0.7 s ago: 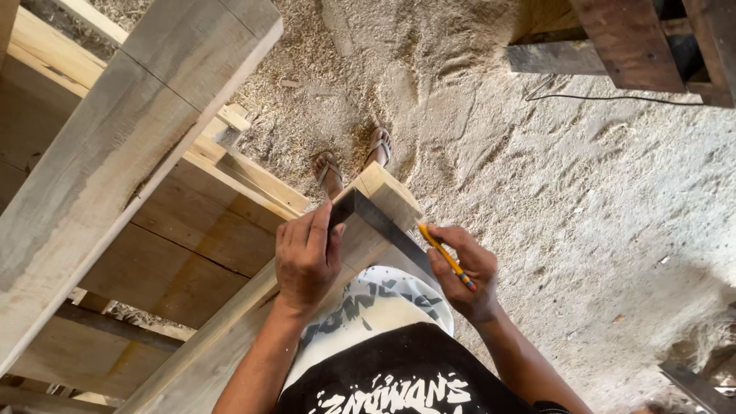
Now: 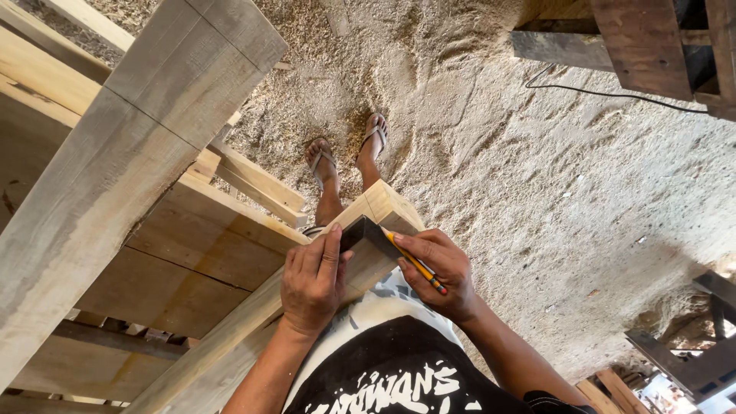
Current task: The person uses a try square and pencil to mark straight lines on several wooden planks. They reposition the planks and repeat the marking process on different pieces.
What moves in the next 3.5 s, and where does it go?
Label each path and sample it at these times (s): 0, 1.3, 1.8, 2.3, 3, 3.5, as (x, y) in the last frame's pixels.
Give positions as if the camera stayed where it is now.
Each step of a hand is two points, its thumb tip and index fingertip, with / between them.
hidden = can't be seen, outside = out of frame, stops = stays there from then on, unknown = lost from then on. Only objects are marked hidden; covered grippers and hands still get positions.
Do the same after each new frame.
metal try square: (373, 233) (383, 241) (390, 251) (438, 255) (489, 203) (687, 37)
yellow pencil: (415, 262) (439, 272) (462, 283) (490, 249) (520, 253) (663, 123)
left hand: (348, 251)/(336, 225) (347, 249)/(334, 227) (343, 243)/(333, 222) (395, 275)/(393, 262) (352, 309)/(312, 291) (286, 285)/(229, 292)
right hand: (403, 259)/(398, 235) (426, 272)/(420, 255) (441, 276)/(435, 264) (469, 241)/(464, 235) (491, 240)/(497, 237) (628, 110)/(642, 108)

